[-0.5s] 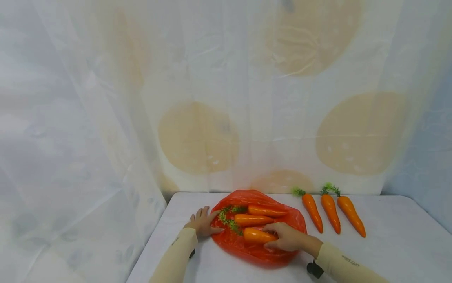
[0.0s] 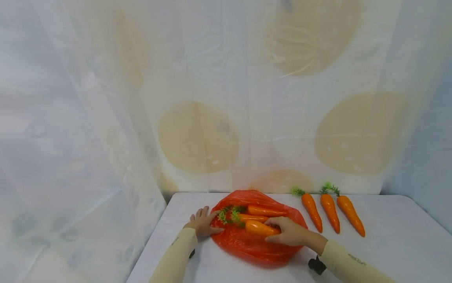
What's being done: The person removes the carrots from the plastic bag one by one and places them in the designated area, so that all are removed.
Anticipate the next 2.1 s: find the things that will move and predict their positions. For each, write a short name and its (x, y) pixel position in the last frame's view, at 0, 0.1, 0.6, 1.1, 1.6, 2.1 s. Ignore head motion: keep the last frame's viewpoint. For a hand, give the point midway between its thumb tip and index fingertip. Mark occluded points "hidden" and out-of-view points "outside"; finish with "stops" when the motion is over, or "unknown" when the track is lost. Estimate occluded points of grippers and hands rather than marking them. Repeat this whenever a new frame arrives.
orange carrot with green top: (259, 229) (260, 226) (271, 207) (277, 216) (283, 207) (291, 203)
right hand: (264, 233) (265, 231) (274, 214) (281, 221) (287, 213) (293, 208)

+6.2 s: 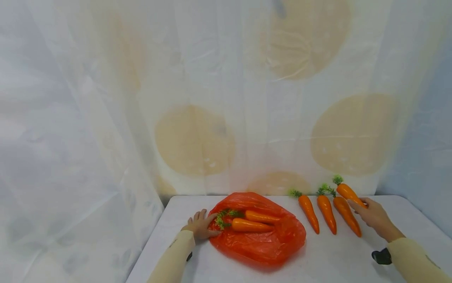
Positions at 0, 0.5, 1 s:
orange carrot with green top: (350, 196) (355, 201) (359, 206)

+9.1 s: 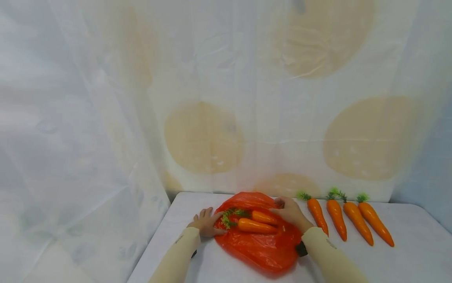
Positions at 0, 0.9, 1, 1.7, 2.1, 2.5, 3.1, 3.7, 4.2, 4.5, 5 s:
right hand: (272, 207) (249, 214) (248, 215) (256, 214) (262, 215) (268, 218) stops

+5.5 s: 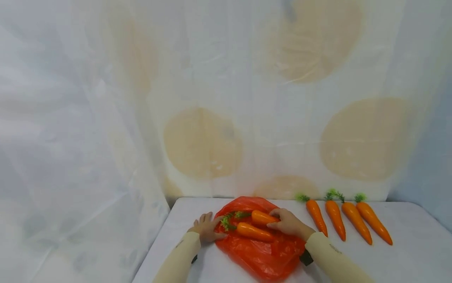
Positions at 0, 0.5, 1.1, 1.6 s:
orange carrot with green top: (266, 219) (269, 211) (277, 197) (287, 195)
right hand: (268, 222) (271, 215) (278, 198) (286, 196)

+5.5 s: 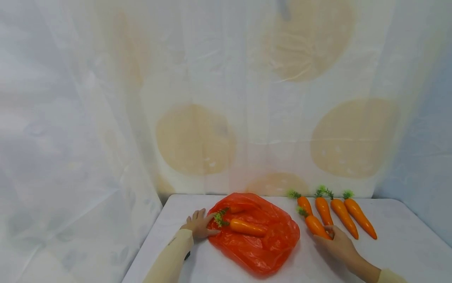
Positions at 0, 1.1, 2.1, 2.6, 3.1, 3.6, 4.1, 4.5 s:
orange carrot with green top: (317, 229) (325, 231) (331, 242) stops
right hand: (320, 232) (327, 238) (331, 244) (332, 244) (331, 243) (334, 237) (333, 221) (329, 213)

